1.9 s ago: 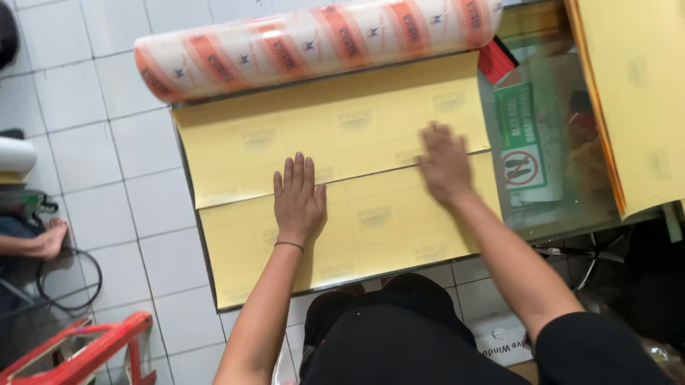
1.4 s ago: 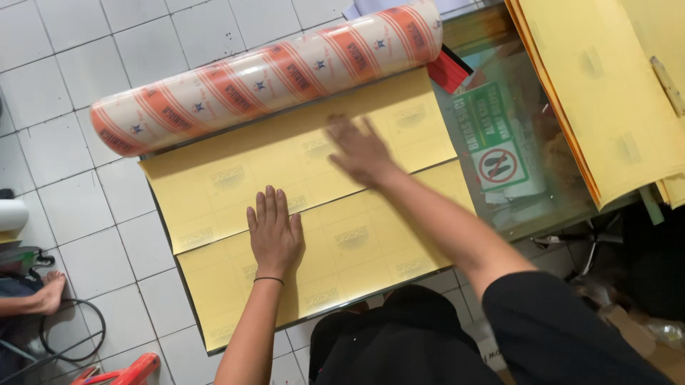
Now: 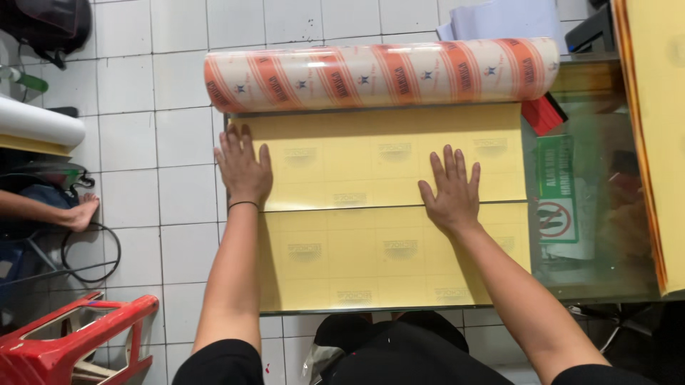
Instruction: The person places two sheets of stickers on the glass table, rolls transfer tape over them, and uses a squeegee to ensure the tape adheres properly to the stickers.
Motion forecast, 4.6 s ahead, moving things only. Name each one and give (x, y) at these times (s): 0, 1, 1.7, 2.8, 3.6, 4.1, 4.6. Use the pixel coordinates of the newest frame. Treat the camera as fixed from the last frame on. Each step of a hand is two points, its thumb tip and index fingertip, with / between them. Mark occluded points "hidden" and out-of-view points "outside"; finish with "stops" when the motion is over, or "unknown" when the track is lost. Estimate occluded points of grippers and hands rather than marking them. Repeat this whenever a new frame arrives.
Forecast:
orange and white transfer tape roll: (381, 75) (381, 75) (381, 75) (381, 75) (385, 70) (380, 179) (386, 280)
yellow sticker sheet: (385, 257) (385, 257) (385, 257) (385, 257) (389, 267) (396, 364) (396, 373)
yellow sticker sheet: (377, 158) (377, 158) (377, 158) (377, 158) (385, 163) (382, 257) (389, 307)
red squeegee with black edge: (544, 113) (544, 113) (544, 113) (569, 104) (585, 114) stops
left hand: (268, 150)/(247, 133) (368, 226)/(368, 199) (280, 235)/(257, 208) (396, 214)/(367, 190) (385, 188)/(347, 173) (392, 286)/(353, 268) (373, 326)/(337, 320)
right hand: (421, 187)/(433, 163) (364, 224)/(364, 195) (512, 203)/(531, 184) (554, 125)/(569, 104) (392, 120)/(370, 44) (402, 208)/(375, 152) (415, 306)/(389, 250)

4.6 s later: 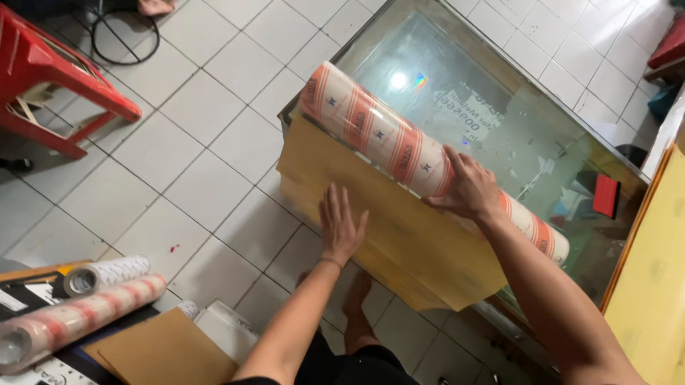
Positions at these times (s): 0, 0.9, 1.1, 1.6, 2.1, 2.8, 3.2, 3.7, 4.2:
orange and white transfer tape roll: (430, 168) (424, 180) (418, 182) (447, 149) (447, 153) (476, 119) (512, 76) (515, 59) (534, 47)
yellow sticker sheet: (369, 251) (381, 241) (379, 240) (387, 248) (397, 240) (399, 233) hidden hidden hidden
yellow sticker sheet: (391, 214) (395, 221) (391, 224) (396, 227) (401, 225) (401, 223) (402, 226) (400, 219) (402, 220)
left hand: (368, 218)/(346, 192) (370, 178)/(350, 158) (369, 182)/(348, 162) (370, 179)/(347, 164) (394, 175)/(374, 153) (401, 172)/(381, 151) stops
right hand: (428, 209)/(447, 152) (422, 227)/(448, 171) (411, 225)/(450, 168) (441, 159)/(474, 120) (427, 178)/(465, 138) (443, 134)/(488, 110) (495, 47)/(529, 38) (519, 13)/(519, 44) (505, 25)/(529, 27)

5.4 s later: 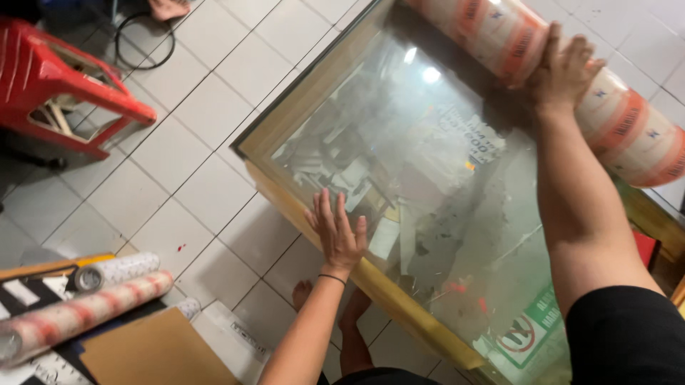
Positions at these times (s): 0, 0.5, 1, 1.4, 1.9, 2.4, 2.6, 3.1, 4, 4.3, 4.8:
orange and white transfer tape roll: (546, 70) (578, 99) (576, 109) (556, 93) (559, 94) (571, 114) (575, 121) (566, 117) (538, 83) (534, 86) (530, 87)
yellow sticker sheet: (359, 273) (360, 269) (350, 267) (340, 265) (343, 265) (346, 262) (349, 262) (338, 260) (315, 236) stops
left hand: (362, 224)/(344, 200) (391, 273)/(347, 240) (381, 277)/(337, 236) (352, 254)/(314, 226) (336, 223)/(298, 198) (398, 274)/(372, 238) (384, 279)/(364, 241) (343, 244)/(316, 219) (314, 210)/(287, 184) stops
right hand: (497, 93)/(561, 24) (517, 109)/(567, 78) (516, 122)/(572, 79) (520, 122)/(578, 64) (517, 122)/(580, 79) unknown

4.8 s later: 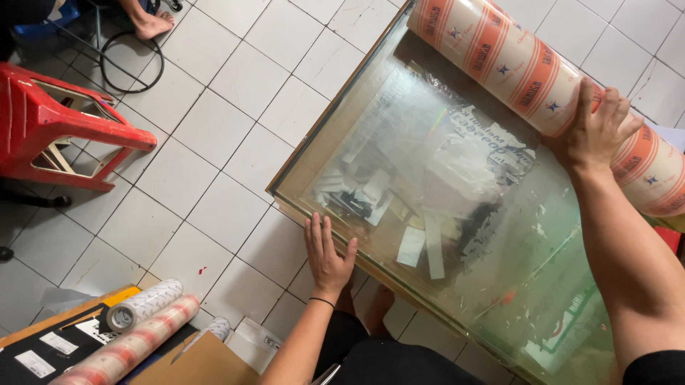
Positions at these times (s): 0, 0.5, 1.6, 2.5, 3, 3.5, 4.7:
orange and white transfer tape roll: (557, 105) (550, 98) (467, 81) (456, 72) (459, 74) (454, 68) (432, 23)
red squeegee with black edge: (668, 236) (668, 236) (668, 236) (638, 221) (640, 223) (629, 224) (629, 224)
yellow sticker sheet: hidden hidden outside outside outside outside (669, 368)
left hand: (354, 246)/(327, 225) (356, 254)/(326, 225) (584, 141)/(601, 98) (587, 152)/(608, 107) (591, 157)/(610, 109) (597, 163)/(617, 115) outside
right hand: (541, 135)/(589, 88) (538, 134)/(590, 85) (580, 155)/(639, 121) (632, 238)/(641, 223) (640, 240)/(657, 223) (668, 258)/outside (609, 370)/(622, 356)

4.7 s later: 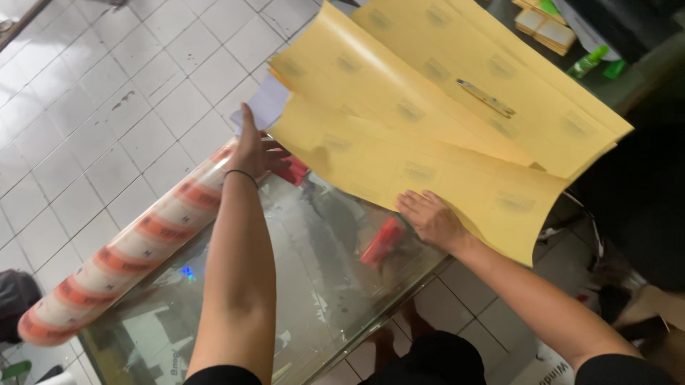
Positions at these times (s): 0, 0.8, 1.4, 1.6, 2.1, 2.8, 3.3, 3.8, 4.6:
yellow sticker sheet: (412, 171) (411, 184) (268, 286) (227, 334) (232, 372) (248, 368) (247, 371) (244, 379) (250, 365)
left hand: (241, 109)/(266, 139) (279, 148)/(276, 146) (110, 366)/(109, 362) outside outside outside outside outside outside
right hand: (408, 221)/(395, 209) (538, 230)/(543, 228) (447, 264)/(456, 267) (387, 275)/(386, 265) (358, 293)/(361, 292) (361, 292)/(370, 290) (360, 294)/(365, 290) (358, 302)/(364, 300) (359, 292)/(367, 282)

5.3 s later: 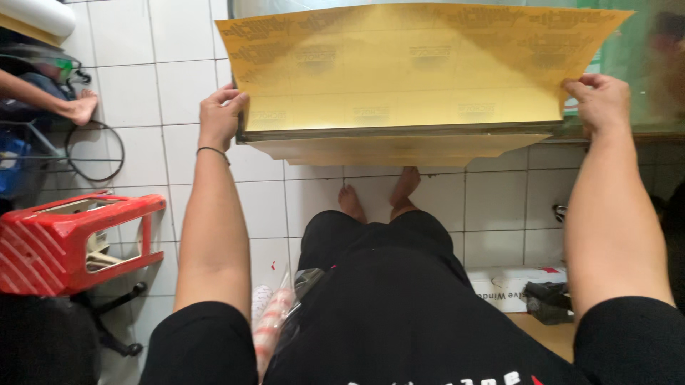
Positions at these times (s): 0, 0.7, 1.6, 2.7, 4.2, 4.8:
yellow sticker sheet: (409, 68) (398, 71) (398, 72) (393, 73) (384, 70) (384, 70)
left hand: (248, 97)/(246, 100) (242, 99)/(239, 103) (242, 98)/(240, 104) (242, 102)/(221, 86) (383, 88)/(382, 59) (386, 87)/(381, 59)
right hand: (559, 84)/(564, 87) (556, 82)/(556, 87) (555, 83)/(557, 89) (553, 85)/(567, 75) (512, 40)/(534, 14) (484, 88)/(503, 53)

